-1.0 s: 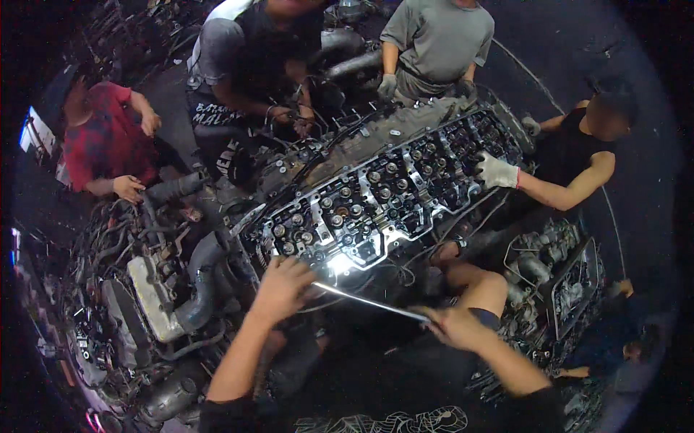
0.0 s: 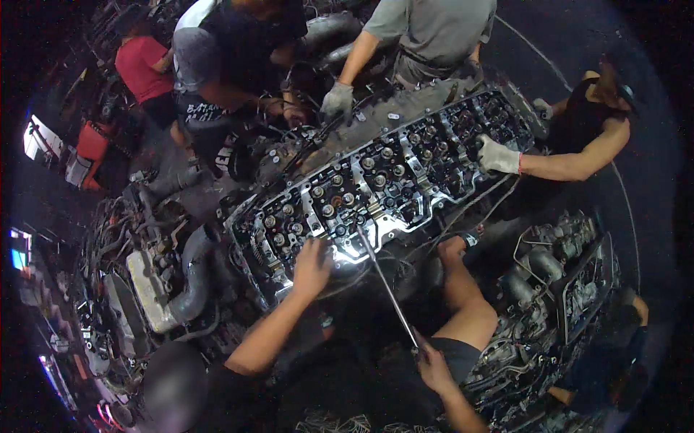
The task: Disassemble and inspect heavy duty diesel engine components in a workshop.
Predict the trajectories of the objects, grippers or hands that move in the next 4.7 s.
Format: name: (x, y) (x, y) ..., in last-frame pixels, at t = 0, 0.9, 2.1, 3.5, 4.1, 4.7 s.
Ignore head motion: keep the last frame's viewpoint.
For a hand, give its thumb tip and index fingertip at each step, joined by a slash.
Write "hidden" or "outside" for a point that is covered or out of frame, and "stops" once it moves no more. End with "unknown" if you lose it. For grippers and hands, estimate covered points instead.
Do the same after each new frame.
long steel wrench bar: (391, 294) (406, 291) (416, 293) (382, 319) (425, 317) (410, 313)
left hand: (330, 257)/(321, 242) (322, 256)/(310, 240) (294, 252)/(282, 240) (328, 252)/(320, 242) (366, 250)/(357, 243) (359, 268)/(355, 256)
right hand: (422, 359)/(420, 332) (420, 355)/(421, 335) (421, 361)/(421, 339) (413, 378)/(412, 358) (430, 384)/(438, 365) (427, 384)/(431, 364)

